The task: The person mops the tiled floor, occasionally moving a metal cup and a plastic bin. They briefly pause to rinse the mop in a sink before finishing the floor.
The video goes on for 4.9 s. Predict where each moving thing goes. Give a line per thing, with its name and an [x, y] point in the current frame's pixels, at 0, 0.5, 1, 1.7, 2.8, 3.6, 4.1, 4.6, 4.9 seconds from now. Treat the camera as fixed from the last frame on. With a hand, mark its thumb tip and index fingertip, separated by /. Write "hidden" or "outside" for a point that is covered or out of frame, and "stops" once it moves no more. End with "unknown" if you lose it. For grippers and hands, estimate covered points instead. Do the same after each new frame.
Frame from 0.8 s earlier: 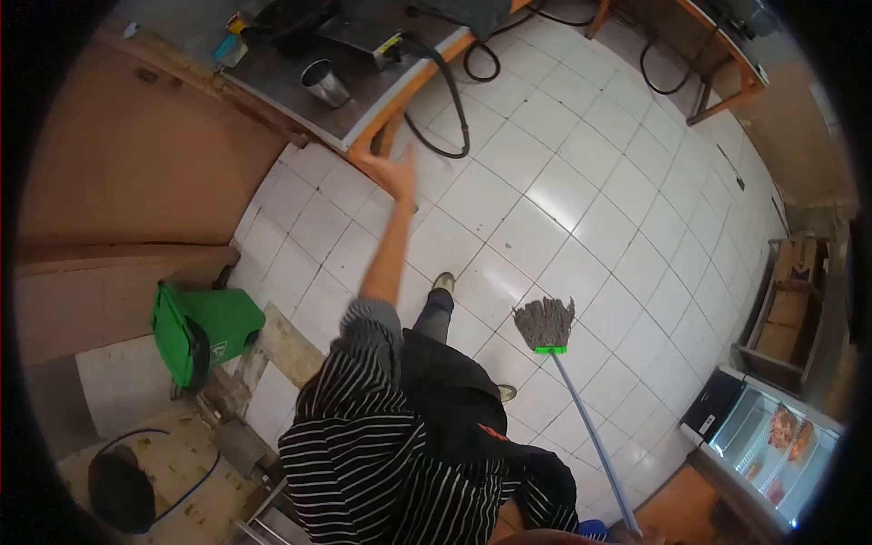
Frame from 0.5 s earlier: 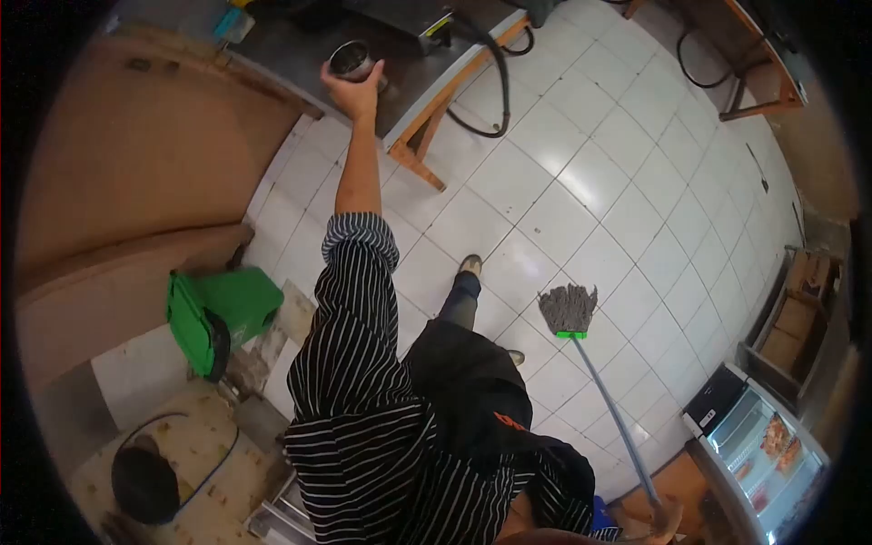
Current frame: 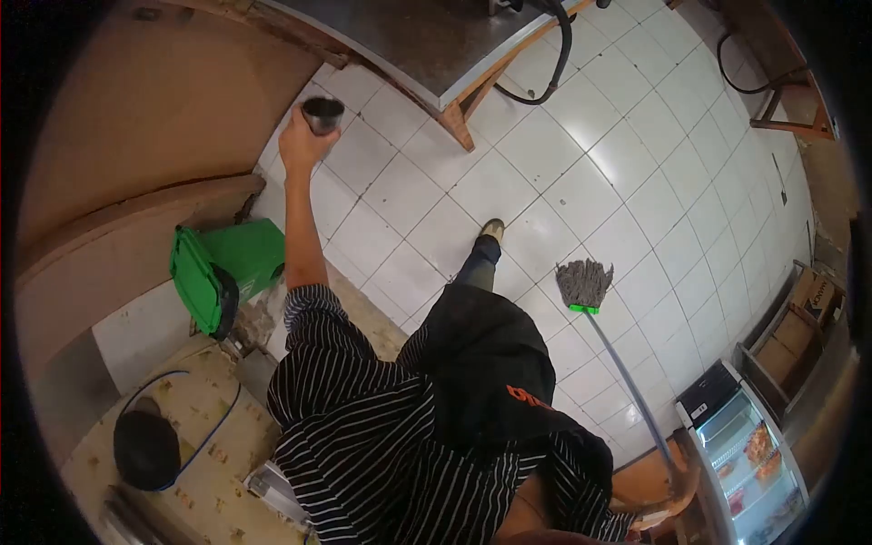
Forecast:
metal cup: [323, 117] [292, 170] [355, 49] hidden hidden hidden hidden hidden hidden
string mop with blue-grey handle: [620, 364] [616, 358] [615, 365] [560, 396] [387, 278] [372, 214] [421, 268] [375, 196] [386, 232]
left hand: [337, 131]/[303, 107] [311, 170]/[276, 165] [386, 52]/[342, 37] [535, 346]/[554, 308] [405, 276]/[410, 275] [386, 198]/[383, 192] [433, 296]/[434, 293] [382, 183]/[383, 176] [398, 231]/[398, 228]
right hand: [673, 463]/[685, 456] [677, 449]/[689, 443] [667, 458]/[679, 452] [541, 480]/[551, 476] [407, 410]/[414, 381] [367, 322]/[383, 294] [390, 446]/[412, 434] [380, 298]/[392, 287] [404, 364]/[417, 349]

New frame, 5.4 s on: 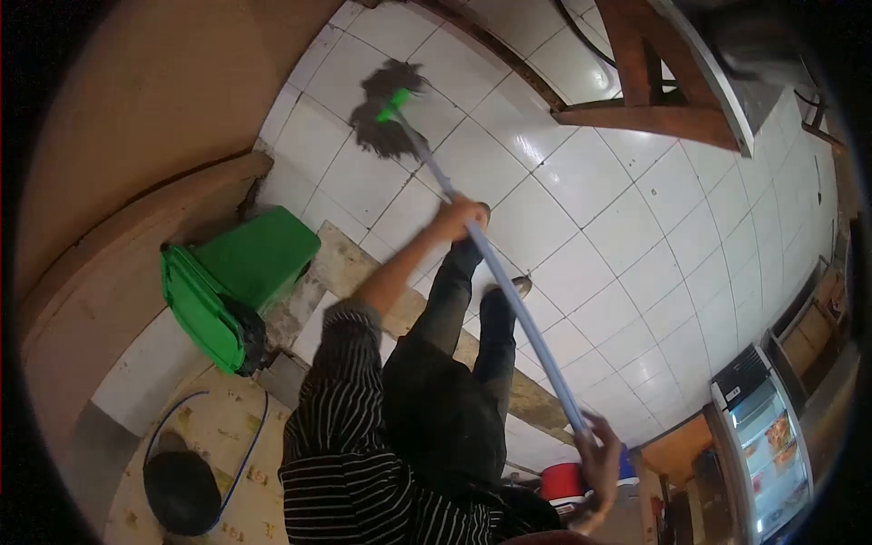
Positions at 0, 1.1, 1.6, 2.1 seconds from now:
string mop with blue-grey handle: [485, 249] [502, 432] [435, 420] [443, 401]
left hand: [478, 230]/[480, 226] [497, 359]/[497, 358] [433, 338]/[434, 332] [421, 310]/[423, 303]
right hand: [578, 434]/[585, 413] outside outside/[481, 543] [473, 502]/[473, 497]

